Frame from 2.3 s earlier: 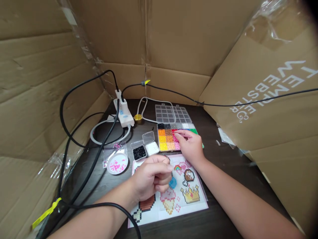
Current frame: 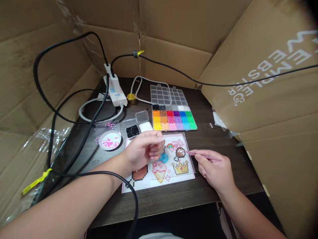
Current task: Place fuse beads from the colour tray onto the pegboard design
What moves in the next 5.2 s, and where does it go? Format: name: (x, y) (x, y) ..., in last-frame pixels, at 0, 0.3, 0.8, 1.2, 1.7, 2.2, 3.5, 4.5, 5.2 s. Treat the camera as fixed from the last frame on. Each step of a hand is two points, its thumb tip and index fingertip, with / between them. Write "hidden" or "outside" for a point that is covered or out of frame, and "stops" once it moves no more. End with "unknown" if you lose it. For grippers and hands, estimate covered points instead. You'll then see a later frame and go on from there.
pink tweezers: (201, 155) (200, 156) (200, 156) (200, 156) (200, 156) (201, 156) (174, 116) stops
right hand: (195, 154)/(192, 153) (193, 155)/(190, 153) (193, 154)/(189, 152) (192, 154)/(189, 152) (193, 155)/(190, 152) (194, 154)/(191, 153) (170, 114)/(169, 115) stops

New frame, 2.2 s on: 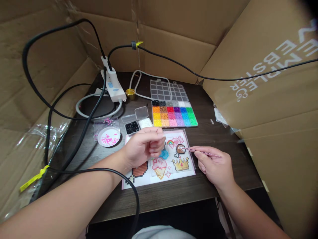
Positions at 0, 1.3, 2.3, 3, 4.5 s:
pink tweezers: (201, 153) (174, 112) (174, 112) (175, 112) (203, 154)
right hand: (194, 151)/(191, 149) (170, 109)/(169, 110) (170, 109)/(169, 110) (170, 109)/(170, 110) (197, 152)/(194, 152)

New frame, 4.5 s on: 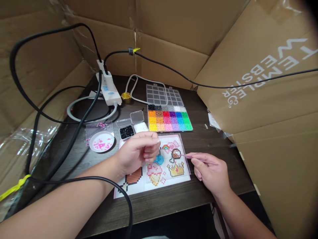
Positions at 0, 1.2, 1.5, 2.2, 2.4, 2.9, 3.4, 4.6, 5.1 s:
pink tweezers: (198, 159) (196, 143) (177, 109) (171, 115) (170, 116) (170, 115) (169, 115) (170, 115) (175, 112)
left hand: (161, 142)/(147, 148) (160, 143)/(147, 150) (159, 143)/(146, 149) (159, 142)/(146, 149) (159, 143)/(146, 149) (160, 143)/(147, 150) (160, 143)/(147, 149) (159, 143)/(147, 150) (150, 126)/(153, 135)
right hand: (192, 158)/(190, 158) (191, 142)/(188, 140) (172, 109)/(170, 109) (167, 113)/(166, 114) (165, 113)/(164, 114) (165, 112)/(163, 113) (164, 112)/(162, 113) (164, 113)/(163, 114) (171, 112)/(170, 113)

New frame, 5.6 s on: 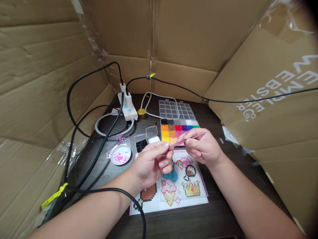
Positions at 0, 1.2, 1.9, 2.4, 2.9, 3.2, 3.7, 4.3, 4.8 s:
pink tweezers: (186, 140) (184, 139) (184, 139) (188, 137) (211, 154) (220, 174) (214, 174) stops
left hand: (170, 144)/(172, 151) (172, 146)/(172, 151) (171, 145)/(173, 152) (169, 142)/(165, 155) (172, 145)/(167, 154) (172, 144)/(166, 154) (174, 146)/(166, 156) stops
right hand: (185, 141)/(185, 140) (185, 139)/(184, 139) (185, 139)/(184, 139) (192, 136)/(190, 136) (215, 156)/(214, 153) (215, 173)/(213, 170) (208, 173)/(204, 172) stops

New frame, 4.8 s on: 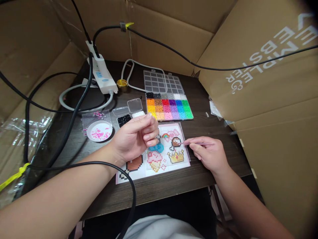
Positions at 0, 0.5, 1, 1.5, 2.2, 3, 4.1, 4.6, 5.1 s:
pink tweezers: (196, 143) (196, 144) (195, 143) (197, 117) (168, 104) stops
left hand: (157, 116)/(144, 129) (157, 116)/(144, 130) (156, 117)/(145, 129) (149, 117)/(139, 131) (151, 120)/(148, 129) (152, 120)/(149, 130) stops
right hand: (189, 143)/(185, 142) (189, 144)/(186, 142) (190, 144)/(186, 142) (191, 118)/(188, 115) (162, 103)/(159, 103) stops

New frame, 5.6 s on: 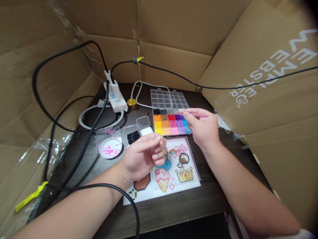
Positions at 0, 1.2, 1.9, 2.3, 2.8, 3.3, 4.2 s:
pink tweezers: (191, 114) (208, 163) (208, 163) (209, 158) (178, 114) (176, 119) (175, 119)
right hand: (183, 112)/(181, 113) (201, 164)/(199, 162) (201, 164)/(199, 162) (205, 157)/(202, 153) (173, 112)/(171, 112) (170, 117)/(170, 118) (170, 117)/(170, 118)

